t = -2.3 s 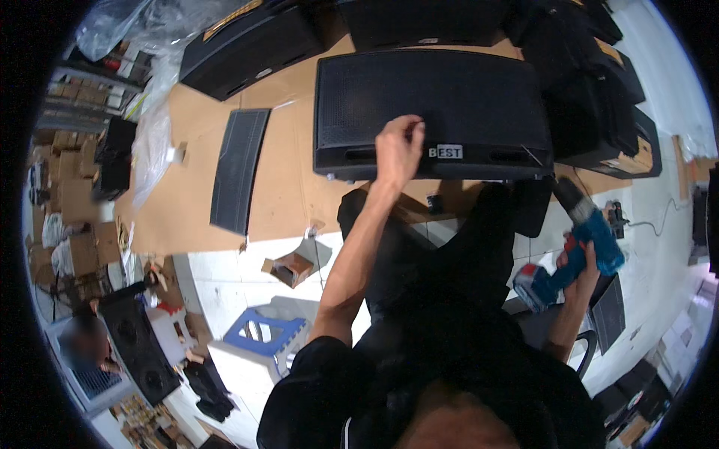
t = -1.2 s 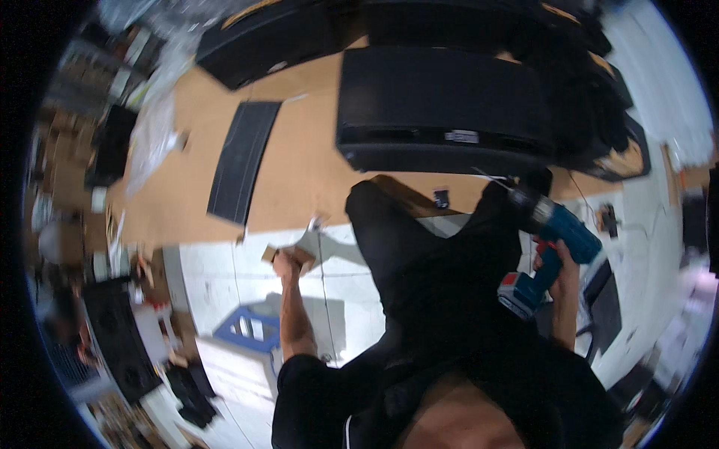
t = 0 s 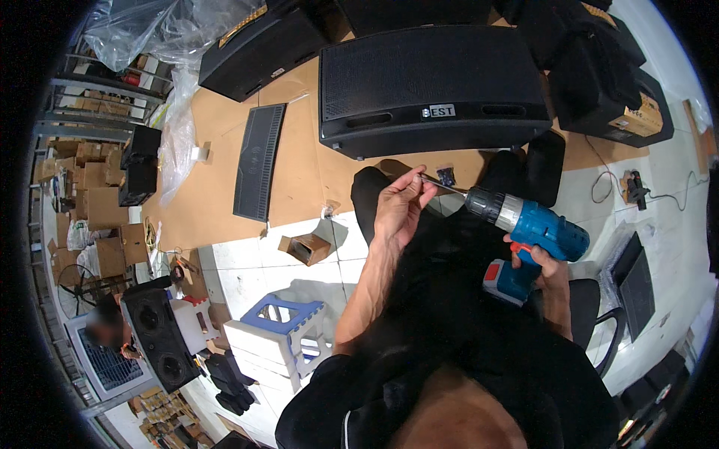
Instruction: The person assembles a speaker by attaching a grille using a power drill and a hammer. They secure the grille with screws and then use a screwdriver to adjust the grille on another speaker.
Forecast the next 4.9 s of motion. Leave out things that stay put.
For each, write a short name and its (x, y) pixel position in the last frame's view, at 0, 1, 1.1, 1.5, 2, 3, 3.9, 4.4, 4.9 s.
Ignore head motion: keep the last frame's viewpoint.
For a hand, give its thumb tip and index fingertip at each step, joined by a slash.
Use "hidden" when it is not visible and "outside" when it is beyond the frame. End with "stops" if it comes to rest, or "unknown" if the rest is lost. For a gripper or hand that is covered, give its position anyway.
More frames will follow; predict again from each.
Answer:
blue cordless drill: (539, 233) (540, 232) (545, 229) (621, 165) (585, 7) (559, 6) (556, 6) (577, 18) (562, 14)
small screw: (420, 176) (419, 173) (427, 165) (501, 95) (535, 22) (518, 29) (524, 12) hidden hidden
left hand: (417, 178)/(423, 168) (414, 175)/(424, 169) (421, 171)/(431, 165) (489, 101)/(493, 99) (526, 35)/(528, 24) (509, 41)/(511, 33) outside outside outside
right hand: (531, 248)/(516, 228) (533, 241)/(519, 231) (539, 238)/(524, 228) (622, 173)/(607, 155) outside/(570, 8) outside/(540, 0) outside/(543, 2) (555, 6)/(558, 7) (539, 5)/(546, 8)

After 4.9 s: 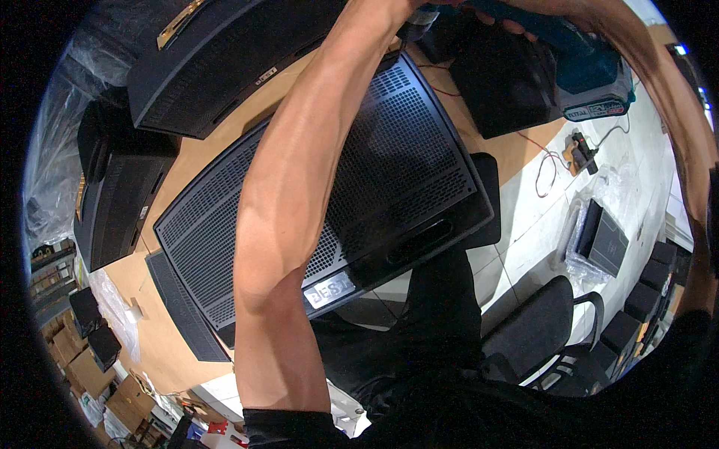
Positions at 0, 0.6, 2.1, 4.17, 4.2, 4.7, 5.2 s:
blue cordless drill: (511, 22) (501, 20) (591, 240) (461, 279) stops
left hand: outside outside (317, 230)/(268, 200) (439, 169)/(379, 138) stops
right hand: (451, 10)/(462, 7) (442, 5)/outside (578, 234)/(578, 231) (464, 289)/(481, 268) stops

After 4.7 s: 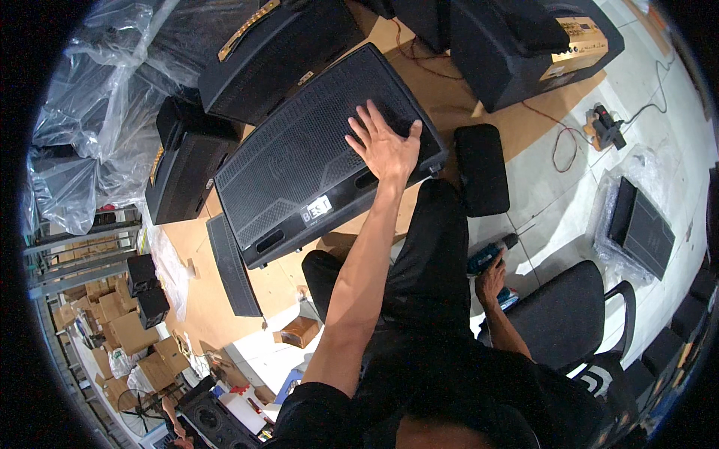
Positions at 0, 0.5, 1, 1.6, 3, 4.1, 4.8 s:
left hand: (419, 127)/(366, 105) (419, 124)/(366, 106) (417, 120)/(365, 107) (419, 118)/(365, 112) (323, 199)/(299, 189) (329, 200)/(307, 189) (336, 194)/(312, 184)
right hand: (488, 272)/(505, 250) (489, 273)/(505, 251) (486, 274)/(505, 251) (488, 273)/(505, 252) (424, 121)/(432, 126) (389, 120)/(421, 79) (379, 105)/(426, 74)

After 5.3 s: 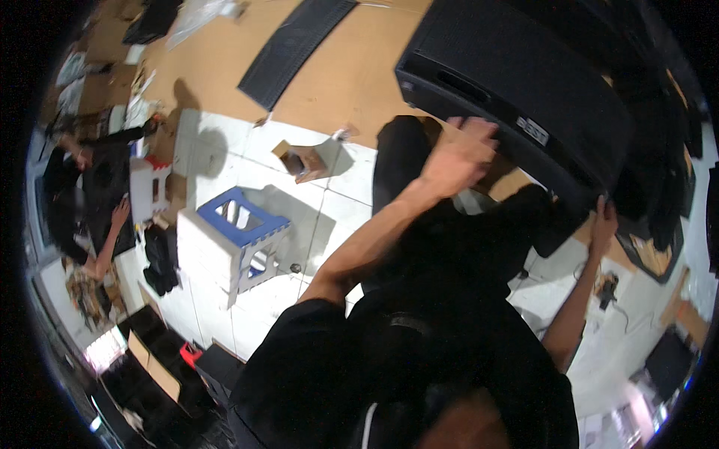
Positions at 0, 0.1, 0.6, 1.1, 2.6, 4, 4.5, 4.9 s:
small clear plastic parts bag: (340, 135) (340, 135) (340, 135) (346, 132) (469, 199) (546, 78) (540, 77) (539, 78)
left hand: (481, 170)/(495, 144) (441, 164)/(441, 145) (378, 132)/(372, 129) (350, 137)/(345, 134) (454, 203)/(457, 188) (543, 76)/(539, 71) (537, 72)/(532, 68) (542, 82)/(540, 70)
right hand: (599, 197)/(606, 198) (586, 240)/(587, 241) (535, 255)/(529, 265) (537, 254)/(540, 256) (496, 190)/(479, 182) (555, 83)/(544, 83) (553, 83)/(542, 90) (550, 88)/(540, 84)

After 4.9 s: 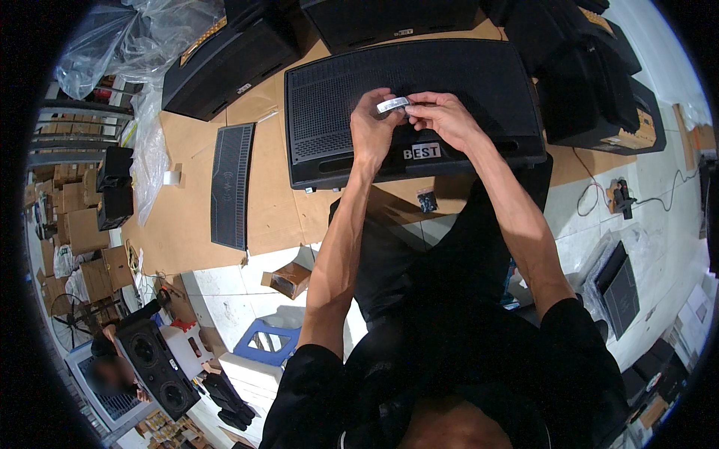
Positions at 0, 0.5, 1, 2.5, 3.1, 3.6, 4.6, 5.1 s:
small clear plastic parts bag: (394, 106) (395, 108) (395, 108) (315, 242) hidden hidden hidden hidden
left hand: (399, 106)/(393, 96) (395, 111)/(395, 105) (394, 108)/(395, 104) (310, 242)/(311, 237) (310, 241)/(309, 246) (302, 278)/(300, 280) (448, 106)/(444, 100) (518, 123)/(516, 120)
right hand: (411, 104)/(405, 105) (410, 108)/(404, 103) (414, 106)/(406, 107) (522, 255)/(522, 254) (507, 286)/(509, 284) (480, 246)/(481, 240) (479, 302)/(480, 304) (518, 284)/(514, 285)

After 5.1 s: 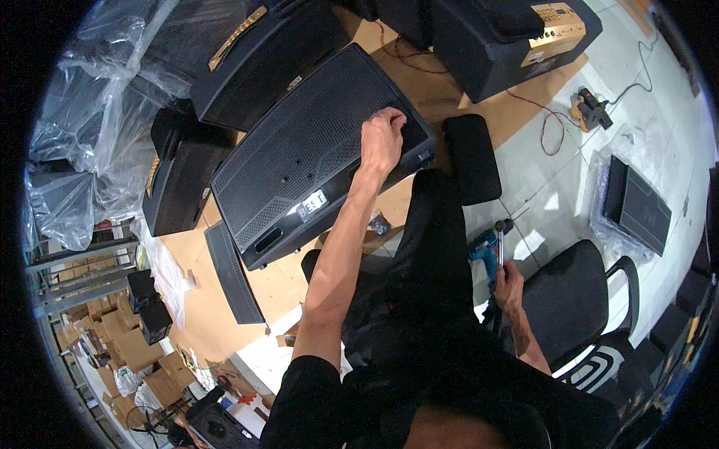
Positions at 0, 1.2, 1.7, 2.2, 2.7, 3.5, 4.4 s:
metal hammer with black grip: (500, 256) (460, 148) (449, 142) (442, 141) stops
right hand: (501, 266)/(500, 268) (462, 159)/(458, 166) (452, 154)/(450, 160) (446, 153)/(448, 162) stops

